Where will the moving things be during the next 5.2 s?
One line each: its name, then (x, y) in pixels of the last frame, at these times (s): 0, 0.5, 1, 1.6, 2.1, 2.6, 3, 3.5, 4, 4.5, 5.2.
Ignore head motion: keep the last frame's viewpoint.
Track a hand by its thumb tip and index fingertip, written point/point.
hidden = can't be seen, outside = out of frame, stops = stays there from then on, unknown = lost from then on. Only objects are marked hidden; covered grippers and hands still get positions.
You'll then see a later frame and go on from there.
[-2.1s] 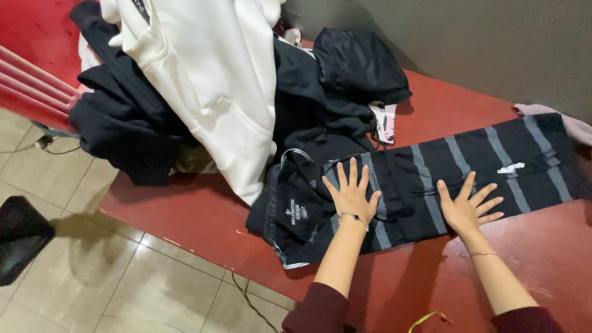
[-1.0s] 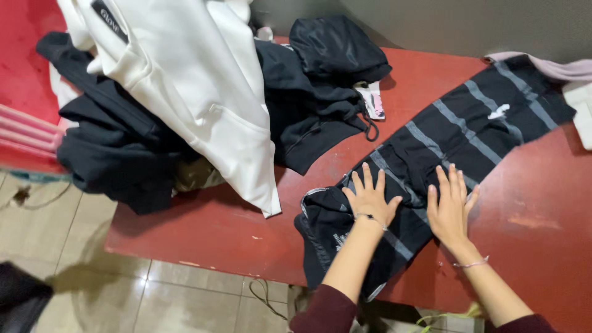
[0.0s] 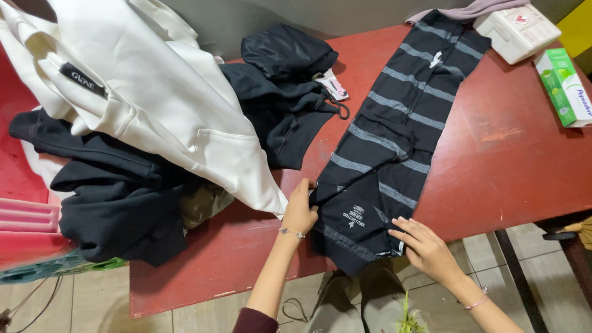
black shirt with gray stripes: (400, 137) (401, 139) (405, 141) (409, 130) (403, 131) (405, 127) stops
left hand: (319, 204)/(313, 185) (304, 204)/(321, 195) (336, 192)/(338, 192) (359, 178)/(344, 160) (361, 177)/(352, 159) (372, 166)/(348, 155) (383, 179)/(379, 171) (371, 166)/(367, 154) (358, 149)/(353, 148) (392, 175)/(384, 148) (389, 178)/(381, 152)
right hand: (409, 246)/(393, 229) (402, 260)/(392, 235) (443, 232)/(438, 225) (439, 202)/(448, 194) (394, 174)/(393, 178) (406, 169)/(417, 170) (412, 170)/(422, 172) (412, 178)/(417, 165) (452, 175)/(454, 173) (409, 185)/(419, 161) (406, 187)/(417, 164)

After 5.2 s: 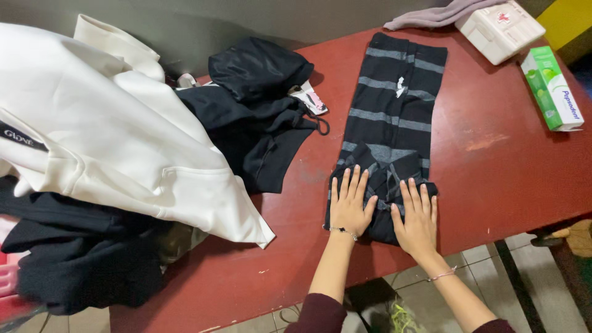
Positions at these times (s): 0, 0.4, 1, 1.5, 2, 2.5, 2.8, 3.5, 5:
black shirt with gray stripes: (391, 139) (389, 142) (392, 147) (397, 132) (390, 126) (391, 126) (385, 124) stops
left hand: (376, 197)/(366, 170) (377, 207)/(364, 177) (337, 193)/(350, 185) (352, 166)/(345, 155) (352, 148)/(344, 149) (354, 145)/(346, 143) (362, 135)/(347, 122) (389, 145)/(357, 120) (387, 145)/(381, 121)
right hand: (394, 207)/(405, 181) (395, 215)/(404, 189) (437, 224)/(421, 197) (441, 175)/(435, 170) (432, 155)/(438, 152) (429, 153)/(435, 156) (444, 142)/(459, 133) (447, 133)/(450, 121) (389, 140)/(393, 118)

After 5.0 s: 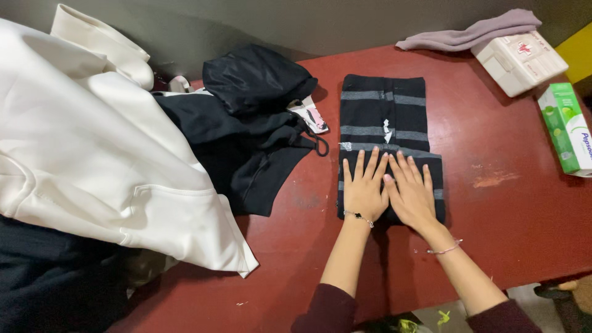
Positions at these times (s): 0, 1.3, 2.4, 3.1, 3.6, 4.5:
black shirt with gray stripes: (388, 153) (388, 153) (386, 174) (386, 153) (378, 166) (380, 166)
left hand: (391, 181)/(386, 154) (391, 184)/(370, 149) (340, 200)/(349, 177) (348, 167)/(337, 162) (375, 157)/(366, 132) (377, 159)/(357, 129)
right hand: (393, 175)/(400, 151) (402, 172)/(420, 149) (436, 218)/(427, 187) (423, 168)/(426, 164) (381, 150)/(388, 126) (387, 152)/(402, 128)

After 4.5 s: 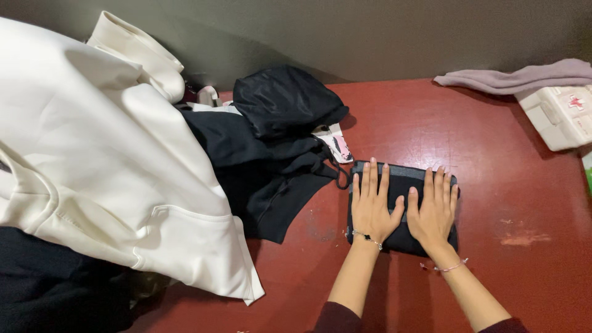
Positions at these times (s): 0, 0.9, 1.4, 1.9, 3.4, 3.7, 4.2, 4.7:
left hand: (401, 198)/(383, 164) (361, 159)/(357, 165) (402, 182)/(391, 158) (401, 183)/(388, 157) (394, 190)/(357, 161) (398, 193)/(391, 166) (395, 196)/(350, 167) (406, 218)/(402, 189)
right hand: (412, 190)/(432, 168) (449, 172)/(453, 177) (411, 183)/(424, 161) (409, 184)/(419, 162) (438, 193)/(451, 171) (410, 194)/(422, 169) (433, 199)/(454, 179) (414, 215)/(420, 188)

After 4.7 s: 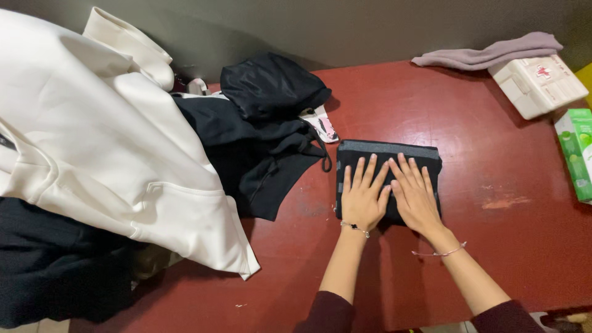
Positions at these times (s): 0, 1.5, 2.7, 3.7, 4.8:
black shirt with gray stripes: (388, 182) (413, 178) (394, 183) stops
left hand: (390, 186)/(385, 159) (359, 152)/(362, 171) (386, 184)/(380, 156) (386, 183)/(388, 157) (385, 182)/(385, 157)
right hand: (397, 183)/(402, 158) (455, 165)/(460, 172) (421, 176)/(433, 157) (397, 176)/(402, 153) (394, 172)/(395, 151)

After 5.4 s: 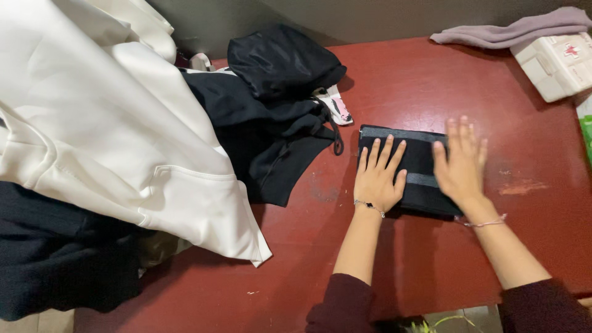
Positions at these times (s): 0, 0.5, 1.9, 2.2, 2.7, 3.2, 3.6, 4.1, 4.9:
black shirt with gray stripes: (410, 171) (410, 171) (420, 176) (449, 151) (395, 175) (399, 187) (405, 218) (414, 251) outside
left hand: (404, 172)/(402, 142) (389, 171)/(371, 144) (385, 175)/(356, 151) (385, 163)/(369, 127) (351, 167)/(336, 154) (361, 186)/(347, 166) (367, 214)/(353, 195) (377, 244)/(366, 211) (591, 310)/(591, 285)
right hand: (436, 149)/(449, 125) (452, 166)/(460, 146) (463, 178)/(471, 170) (481, 171)/(485, 153) (450, 180)/(454, 166) (436, 200)/(457, 182) (443, 234)/(461, 226) (445, 276)/(465, 270) outside

